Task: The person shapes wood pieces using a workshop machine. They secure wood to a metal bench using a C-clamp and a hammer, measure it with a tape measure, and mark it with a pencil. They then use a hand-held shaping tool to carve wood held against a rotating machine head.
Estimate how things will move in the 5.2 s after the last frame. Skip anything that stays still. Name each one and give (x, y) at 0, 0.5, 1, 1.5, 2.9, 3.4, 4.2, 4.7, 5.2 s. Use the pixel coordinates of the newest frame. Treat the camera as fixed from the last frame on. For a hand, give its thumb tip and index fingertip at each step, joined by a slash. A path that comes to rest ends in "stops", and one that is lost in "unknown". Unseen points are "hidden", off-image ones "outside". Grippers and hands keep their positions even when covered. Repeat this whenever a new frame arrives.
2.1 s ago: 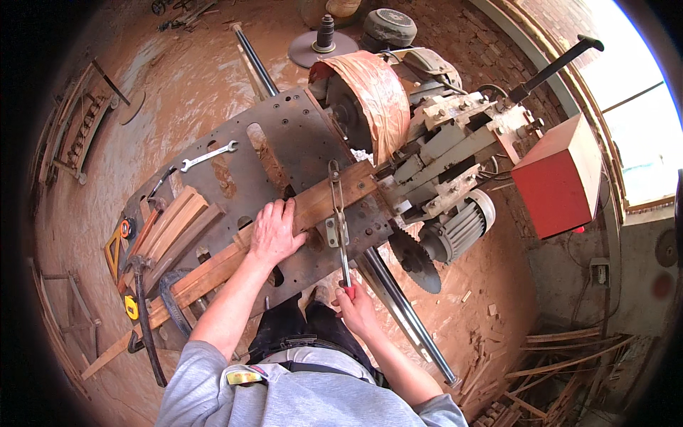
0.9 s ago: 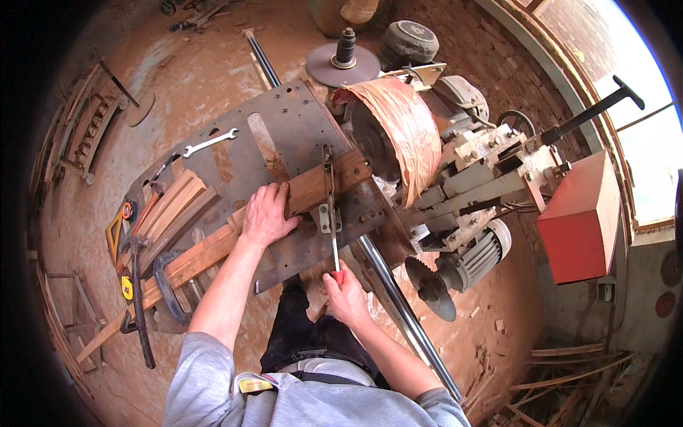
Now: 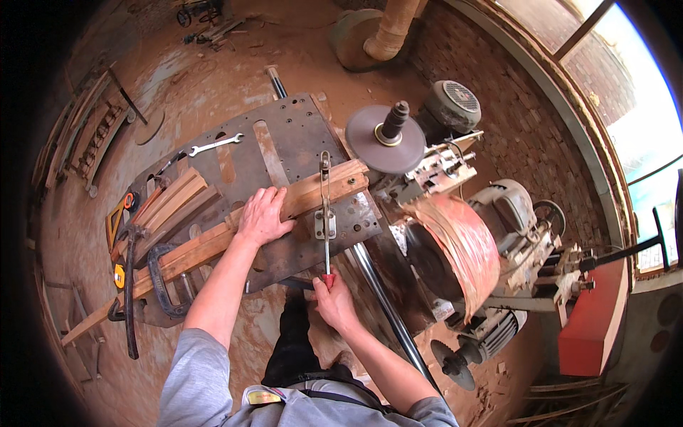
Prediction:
short wooden workpiece with tenon ends: (301, 196) (278, 144) (265, 106) (197, 203) (275, 404) stops
yellow tape measure: (120, 276) (120, 276) (120, 276) (120, 276) (175, 426) (166, 412) outside outside outside
toggle clamp lever with red handle: (326, 228) (300, 169) (291, 153) (288, 181) (413, 405) (408, 394) stops
slotted metal sliding table: (252, 183) (244, 149) (239, 149) (221, 179) (276, 341) (274, 346) stops
left hand: (289, 223)/(283, 189) (268, 148)/(260, 134) (258, 102)/(249, 105) (177, 227)/(172, 214) (184, 425)/(168, 415) (170, 414)/(159, 402) outside outside outside
right hand: (315, 278)/(320, 274) (283, 204)/(302, 196) (275, 178)/(281, 186) (273, 211)/(280, 219) outside outside outside (333, 402)/(327, 398) (334, 407)/(328, 397)

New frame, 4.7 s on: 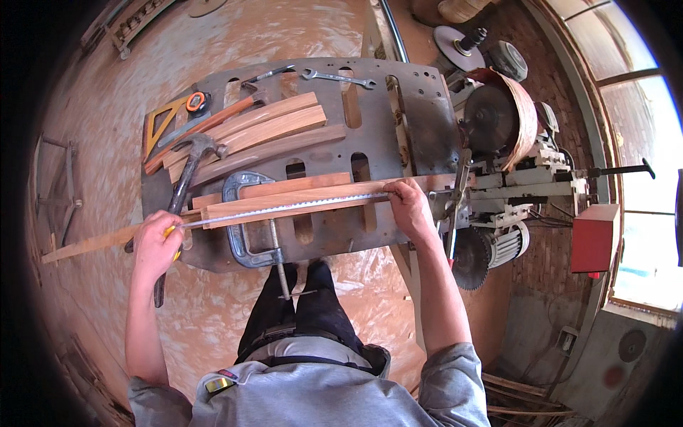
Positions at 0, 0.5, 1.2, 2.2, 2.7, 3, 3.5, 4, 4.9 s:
short wooden workpiece with tenon ends: (299, 200) (299, 200) (299, 200) (299, 200) (293, 220) (327, 221) (355, 264) (347, 270) (319, 276)
yellow tape measure: (171, 239) (166, 244) (170, 249) (181, 267) (156, 208) stops
claw hammer with dark handle: (175, 207) (175, 207) (175, 207) (175, 207) (175, 207) (173, 215) (166, 295) (177, 303) (179, 290)
left hand: (177, 230)/(176, 226) (171, 241)/(171, 238) (172, 248)/(171, 243) (173, 234)/(178, 231) (146, 189)/(136, 187) (178, 214)/(171, 211) (171, 275)/(167, 276) (174, 273)/(170, 277) (181, 262)/(177, 267)
right hand: (391, 195)/(386, 188) (386, 209)/(384, 193) (384, 212)/(381, 199) (222, 275)/(208, 237) (280, 231)/(275, 205) (295, 265)/(309, 239) (339, 306)/(350, 284) (341, 309)/(350, 283) (332, 309)/(342, 283)

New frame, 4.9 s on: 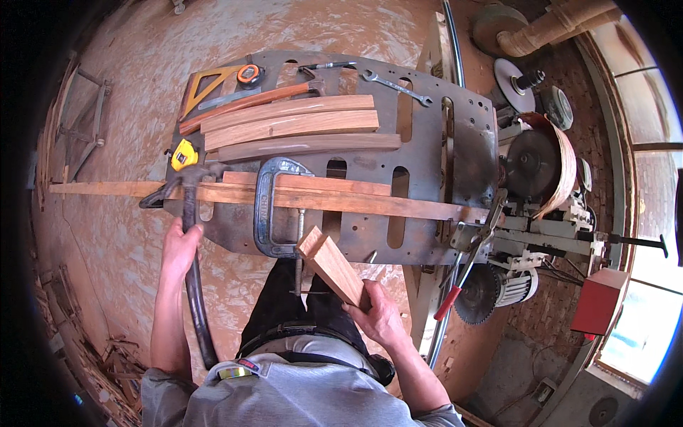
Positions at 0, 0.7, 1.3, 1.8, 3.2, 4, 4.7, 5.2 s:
short wooden workpiece with tenon ends: (336, 272) (336, 274) (327, 263) (310, 225) (396, 210) (453, 190) (446, 214) (455, 207)
claw hammer with dark handle: (190, 254) (178, 266) (153, 207) (170, 164) (237, 171) stops
toggle clamp lever with red handle: (474, 254) (474, 254) (474, 254) (474, 254) (488, 238) (512, 254) (495, 262) (491, 253)
slotted metal sliding table: (338, 158) (338, 158) (338, 158) (338, 158) (398, 140) (444, 166) (419, 175) (419, 175)
left hand: (199, 226)/(194, 229) (192, 238)/(187, 239) (166, 180)/(165, 178) (183, 126)/(175, 126) (380, 228)/(378, 211) (459, 206)/(457, 185) (469, 211)/(459, 206) (465, 200)/(457, 197)
right hand: (346, 309)/(362, 286) (335, 315)/(353, 291) (320, 307)/(338, 285) (322, 265)/(341, 240) (468, 273)/(464, 266) (495, 306)/(492, 310) (475, 327)/(492, 311) (466, 313)/(478, 301)

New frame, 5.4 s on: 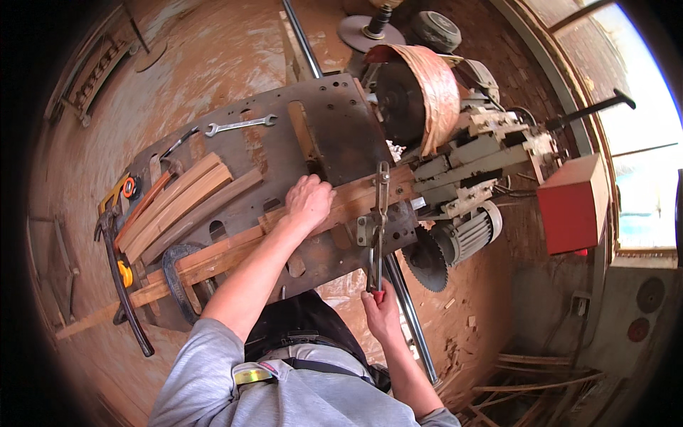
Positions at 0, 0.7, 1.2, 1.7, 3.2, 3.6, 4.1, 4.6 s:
short wooden workpiece with tenon ends: (339, 205) (341, 184) (334, 155) (326, 137) (279, 22) (267, 10) (207, 44) (210, 81)
toggle clamp lever with red handle: (380, 233) (371, 216) (361, 192) (351, 173) (294, 30) (283, 12) (272, 23) (296, 57)
slotted metal sliding table: (269, 194) (296, 160) (291, 133) (283, 116) (245, 15) (233, 9) (198, 30) (213, 59)
left hand: (333, 197)/(325, 196) (329, 211)/(326, 172) (318, 183)/(316, 146) (310, 162)/(309, 125) (275, 23)/(269, 19) (274, 5)/(269, 5) (202, 43)/(208, 47) (203, 94)/(194, 72)
right hand: (364, 294)/(373, 283) (358, 274)/(365, 260) (348, 243)/(359, 234) (338, 220)/(350, 214) (278, 53)/(296, 50) (277, 28)/(278, 36) (272, 38)/(275, 44) (292, 83)/(292, 91)

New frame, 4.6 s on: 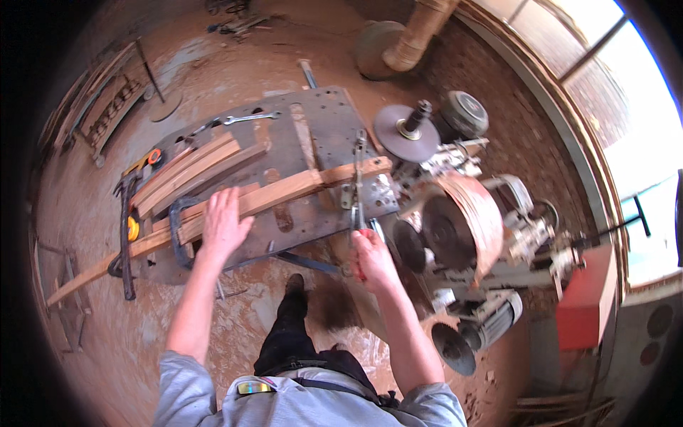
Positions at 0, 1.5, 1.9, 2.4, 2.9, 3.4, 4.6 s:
short wooden workpiece with tenon ends: (254, 203) (384, 335) (389, 333) (395, 327) (387, 307) (376, 268) (316, 116)
toggle clamp lever with red handle: (356, 195) (434, 399) (436, 394) (433, 359) (428, 346) (414, 310) (334, 115)
slotted metal sliding table: (256, 178) (307, 352) (307, 352) (350, 320) (346, 288) (327, 245) (275, 109)
left hand: (248, 218)/(233, 188) (397, 342)/(385, 339) (393, 340)/(384, 336) (401, 358)/(394, 329) (384, 339)/(387, 313) (369, 302)/(370, 269) (309, 109)/(301, 106)
right hand: (355, 231)/(354, 238) outside/(447, 419) outside/(449, 416) (413, 399)/(415, 391) (409, 385)/(413, 370) (395, 352)/(402, 338) (320, 156)/(337, 154)

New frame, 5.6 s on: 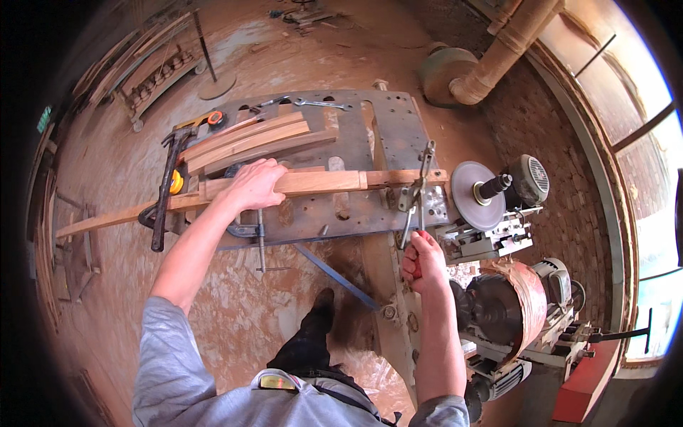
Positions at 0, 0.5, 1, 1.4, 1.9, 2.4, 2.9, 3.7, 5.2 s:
short wooden workpiece with tenon ends: (290, 184) (287, 297) (301, 406) stops
yellow tape measure: (176, 183) (176, 183) (176, 183) (176, 183) (176, 183) (212, 335) (197, 348) (231, 411) (271, 425)
claw hammer with dark handle: (165, 187) (165, 187) (165, 187) (189, 343) (174, 358) (162, 368) stops
toggle clamp lever with red handle: (415, 200) (437, 328) (437, 414) (442, 415) outside outside outside stops
slotted metal sliding table: (304, 162) (305, 264) (300, 327) (307, 341) (312, 347) stops
left hand: (280, 197)/(281, 174) (283, 330)/(280, 304) (200, 383)/(185, 368) (190, 395)/(177, 388) (169, 389)/(162, 382) (195, 398)/(185, 381) (181, 408)/(174, 393) outside outside
right hand: (413, 232)/(418, 240) (427, 364)/(429, 370) outside outside outside outside outside outside/(321, 426) outside

